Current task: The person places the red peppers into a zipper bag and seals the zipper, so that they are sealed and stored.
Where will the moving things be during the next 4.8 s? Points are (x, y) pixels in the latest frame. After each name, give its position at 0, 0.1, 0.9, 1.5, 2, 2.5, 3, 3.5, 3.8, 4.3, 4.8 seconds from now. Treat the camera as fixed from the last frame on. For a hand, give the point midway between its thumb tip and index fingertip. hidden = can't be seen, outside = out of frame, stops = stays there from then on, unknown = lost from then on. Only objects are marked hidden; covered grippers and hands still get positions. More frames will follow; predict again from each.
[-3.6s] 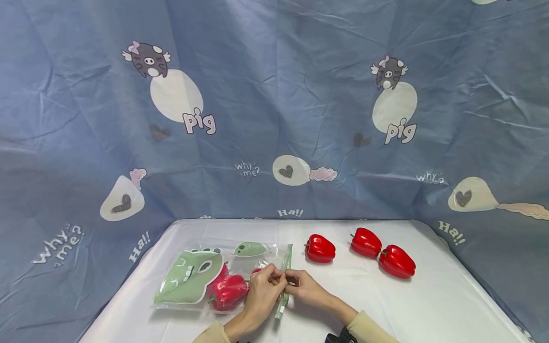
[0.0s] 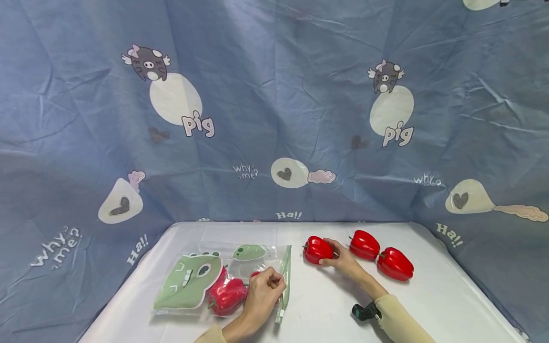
red bell pepper: (319, 251) (319, 250) (320, 250) (321, 251) (318, 251) (313, 254) (307, 265) (300, 274) (298, 274) (293, 274) (290, 272)
right hand: (316, 250) (316, 250) (317, 250) (318, 251) (316, 250) (310, 254) (304, 264) (296, 272) (293, 271) stops

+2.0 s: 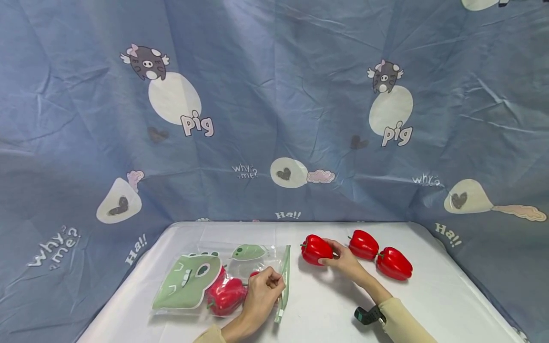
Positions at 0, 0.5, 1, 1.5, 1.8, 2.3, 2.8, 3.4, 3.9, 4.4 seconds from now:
red bell pepper: (317, 251) (312, 254) (306, 265) (299, 274) (297, 274) (292, 273) (289, 272) (282, 269) (278, 266) (273, 264)
right hand: (315, 250) (309, 254) (303, 264) (295, 272) (292, 271) (290, 271) (290, 271) (284, 269) (282, 268) (279, 267)

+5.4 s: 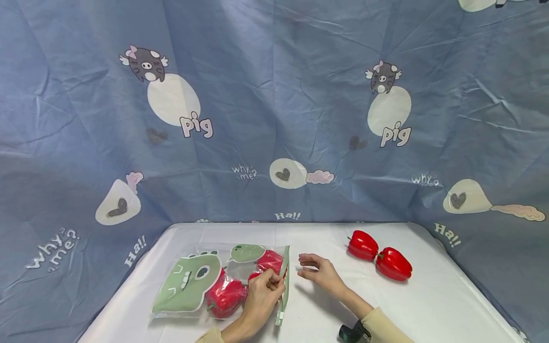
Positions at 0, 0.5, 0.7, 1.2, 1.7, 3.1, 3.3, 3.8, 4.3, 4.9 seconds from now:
right hand: (293, 264) (308, 263) (314, 263) (334, 264) (357, 258) (395, 255) (396, 256) (394, 259) (393, 263) (393, 265)

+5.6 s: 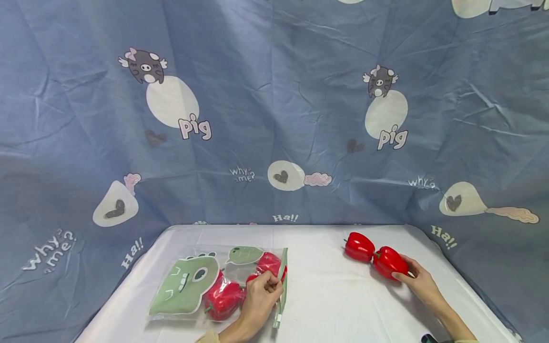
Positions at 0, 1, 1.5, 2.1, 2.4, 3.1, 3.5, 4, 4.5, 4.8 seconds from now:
red bell pepper: (390, 264) (385, 260) (376, 260) (359, 260) (350, 261) (335, 264) (326, 267) (316, 271) (308, 273) (306, 275)
right hand: (390, 264) (384, 259) (374, 258) (358, 259) (350, 259) (334, 263) (324, 266) (315, 269) (307, 270) (304, 272)

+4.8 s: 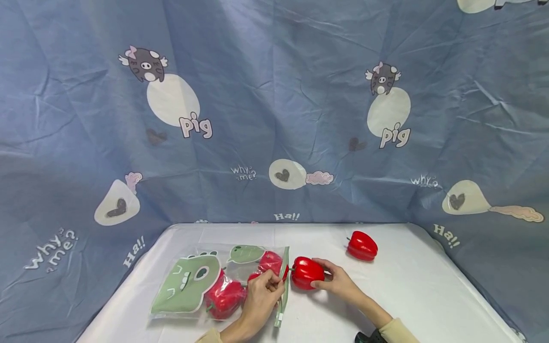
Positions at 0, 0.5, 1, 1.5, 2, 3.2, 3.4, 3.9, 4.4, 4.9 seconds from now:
red bell pepper: (308, 273) (303, 274) (299, 276) (295, 276) (290, 276) (282, 271) (280, 270) (276, 268) stops
right hand: (306, 271) (301, 271) (296, 272) (292, 272) (288, 272) (285, 270) stops

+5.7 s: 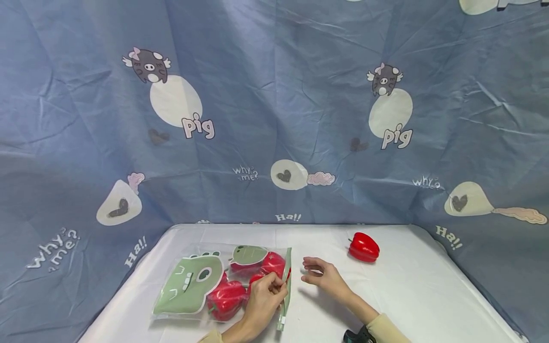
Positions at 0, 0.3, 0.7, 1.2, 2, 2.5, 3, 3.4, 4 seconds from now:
right hand: (297, 268) (305, 266) (319, 261) (333, 252) (356, 242) (364, 242) (366, 244) stops

